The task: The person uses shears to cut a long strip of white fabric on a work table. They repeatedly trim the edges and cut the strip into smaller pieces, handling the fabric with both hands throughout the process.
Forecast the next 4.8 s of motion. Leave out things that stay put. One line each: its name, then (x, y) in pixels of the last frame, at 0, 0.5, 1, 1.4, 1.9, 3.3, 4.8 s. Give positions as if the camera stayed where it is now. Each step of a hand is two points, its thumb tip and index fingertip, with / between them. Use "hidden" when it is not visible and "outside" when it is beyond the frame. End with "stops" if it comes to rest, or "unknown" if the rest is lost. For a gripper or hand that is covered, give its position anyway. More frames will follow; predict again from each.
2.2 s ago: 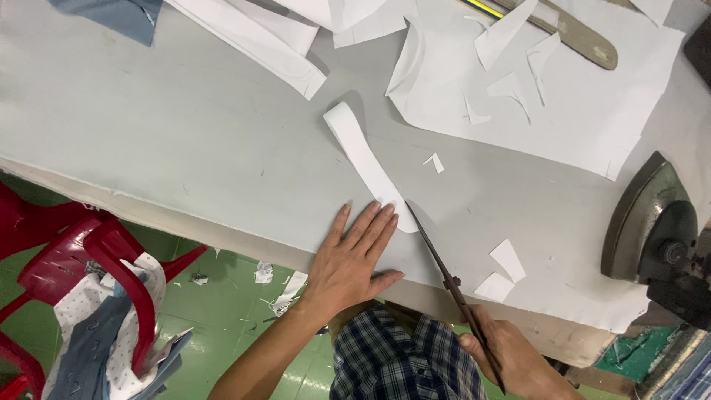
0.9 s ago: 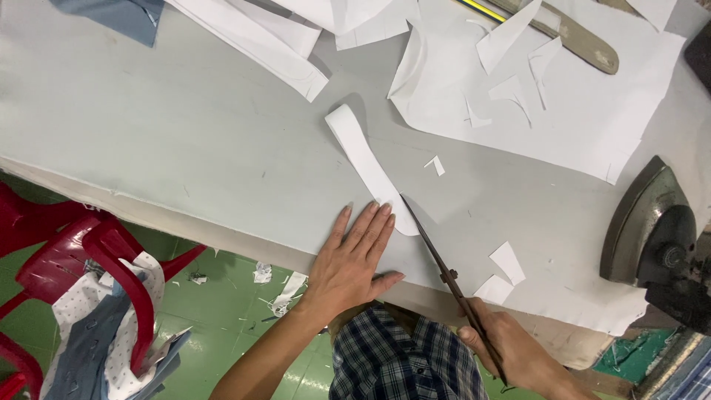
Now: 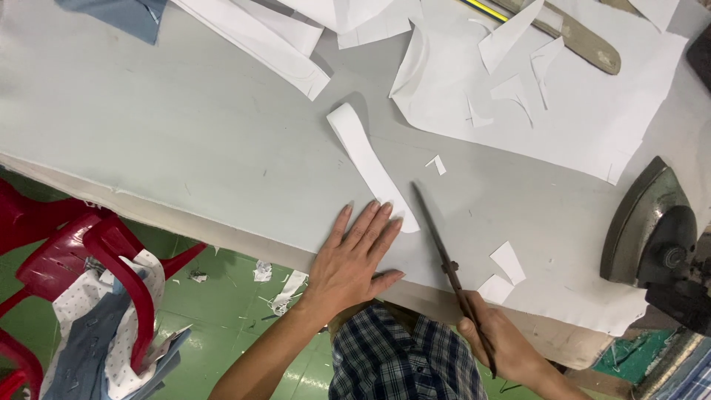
large dark metal shears: (451, 270) (460, 316) (453, 304) (471, 294) (488, 275) (452, 162) (507, 271)
long white fabric strip: (371, 169) (369, 167) (370, 168) (374, 164) (412, 217) (353, 131) (295, 102)
left hand: (404, 273)/(397, 216) (403, 272)/(402, 221) (405, 272)/(405, 220) (404, 258)/(398, 210) (407, 182)/(398, 181) (379, 153)/(379, 163) (413, 229)/(387, 179)
right hand: (462, 319)/(453, 314) (480, 372)/(462, 352) (460, 352)/(454, 338) (465, 345)/(468, 327) (457, 315)/(470, 305) (369, 232)/(413, 197) (526, 324)/(513, 315)

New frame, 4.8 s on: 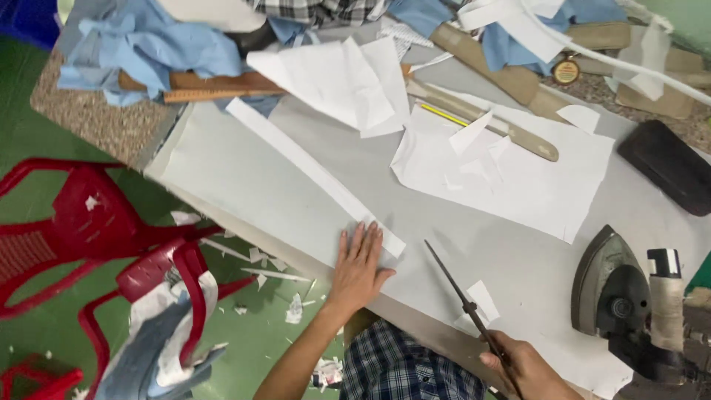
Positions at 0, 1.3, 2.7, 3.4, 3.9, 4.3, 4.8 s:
large dark metal shears: (471, 310) (423, 325) (408, 304) (406, 299) (406, 299) (410, 298) (388, 272)
long white fabric strip: (315, 173) (325, 212) (328, 212) (323, 211) (324, 207) stops
left hand: (395, 268)/(377, 229) (379, 294)/(388, 297) (381, 295)/(388, 298) (348, 256)/(327, 239) (355, 250)/(334, 223) stops
right hand: (482, 352)/(479, 351) (436, 364)/(431, 357) (415, 338)/(422, 331) (412, 334)/(417, 332) (407, 331)/(413, 327) (416, 331)/(421, 327) (390, 303)/(402, 305)

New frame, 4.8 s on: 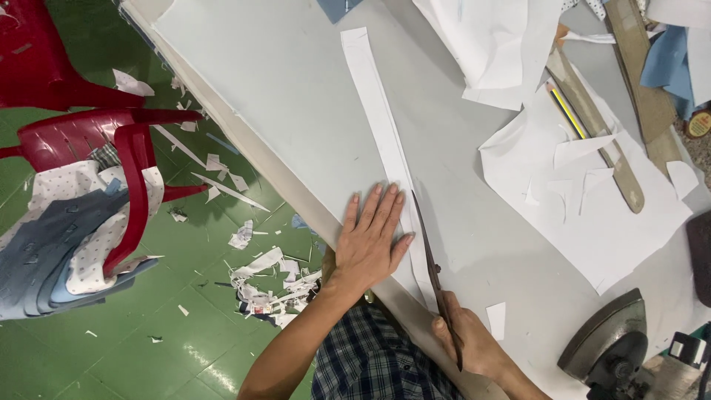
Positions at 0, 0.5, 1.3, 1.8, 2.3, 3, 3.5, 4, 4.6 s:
large dark metal shears: (434, 273) (438, 269) (426, 234) (425, 234) (418, 203) (413, 189) (407, 162) (405, 159) (407, 155)
long white fabric strip: (394, 164) (397, 166) (394, 161) (393, 160) (393, 164) (388, 153) (384, 146) (385, 141) (384, 134)
left hand: (412, 235)/(398, 192) (413, 233)/(400, 191) (384, 152)/(368, 106) (385, 149)/(368, 101) (384, 145)/(366, 98) (382, 142)/(364, 94) (364, 99)/(349, 55) (364, 83)/(362, 40) (365, 81)/(355, 35)
right hand: (433, 315)/(432, 314) (443, 311)/(438, 308) (427, 274)/(423, 276) (425, 269)/(422, 277) (419, 240)/(419, 250) (408, 223)/(412, 233) (407, 196)/(407, 215) (403, 190)/(403, 208) (404, 186)/(405, 206)

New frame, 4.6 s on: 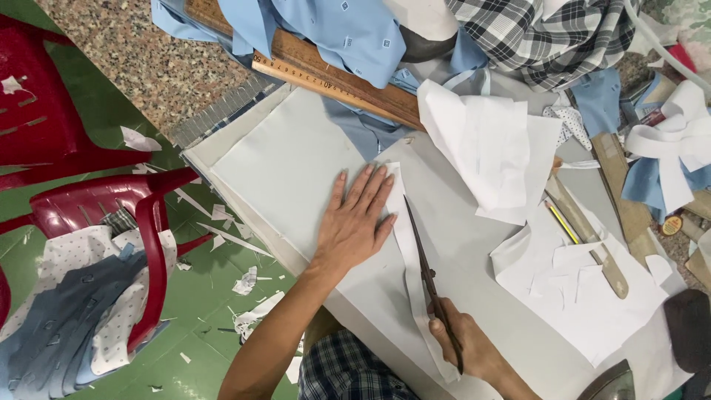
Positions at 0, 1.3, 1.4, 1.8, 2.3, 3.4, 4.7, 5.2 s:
large dark metal shears: (429, 277) (471, 278) (488, 314) outside outside outside outside outside
long white fabric strip: (413, 272) (426, 283) (422, 277) (369, 250) (391, 246) outside outside outside
left hand: (395, 218)/(386, 176) (411, 227)/(386, 169) (398, 208)/(381, 157) (492, 372)/(484, 316) (402, 331)/(433, 305) outside outside outside
right hand: (430, 316)/(426, 320) (457, 316)/(450, 318) (470, 352)/(470, 340) outside outside outside outside outside

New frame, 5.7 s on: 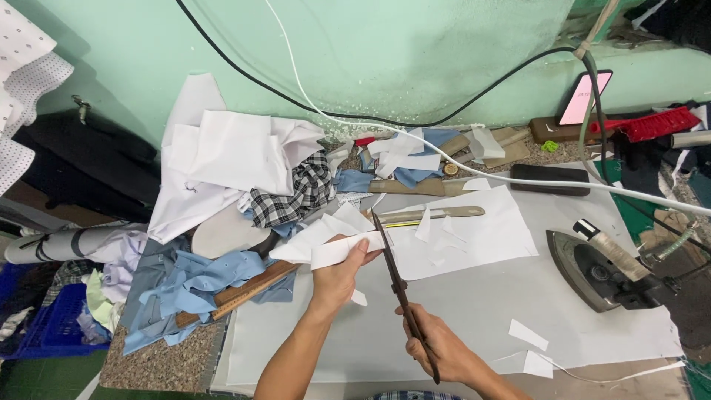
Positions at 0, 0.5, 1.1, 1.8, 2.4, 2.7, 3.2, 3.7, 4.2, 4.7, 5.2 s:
large dark metal shears: (400, 289) (398, 286) (436, 224) (393, 284) stops
long white fabric strip: (343, 249) (344, 253) (355, 278) (342, 257) (343, 254) (343, 255) (343, 257) stops
left hand: (364, 245)/(367, 240) (364, 250)/(367, 246) (381, 277)/(384, 275) (363, 251)/(367, 240) (362, 249)/(365, 242) (362, 249)/(365, 241) (362, 252)/(363, 245) stops
right hand: (405, 334)/(394, 314) (392, 335)/(393, 314) (398, 273)/(412, 248) (390, 345)/(385, 304) (384, 335)/(389, 314) (386, 343)/(387, 309) (381, 343)/(386, 311) (383, 348)/(387, 317) (383, 342)/(389, 318) stops

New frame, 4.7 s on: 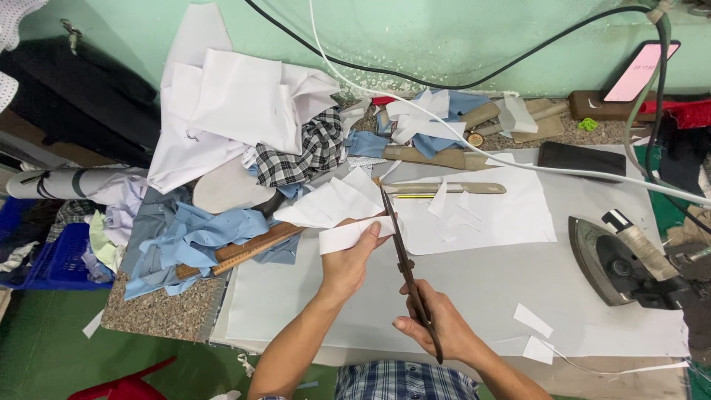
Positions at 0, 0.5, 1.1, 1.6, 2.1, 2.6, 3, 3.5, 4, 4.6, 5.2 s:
right hand: (392, 321)/(399, 296) (394, 320)/(398, 295) (394, 316)/(399, 297) (394, 316)/(398, 294) (394, 313)/(399, 294) (396, 314)/(400, 293) (397, 314)/(402, 294) (400, 313)/(404, 293) (401, 314)/(406, 295) (406, 314)/(411, 297) (409, 315)/(413, 297)

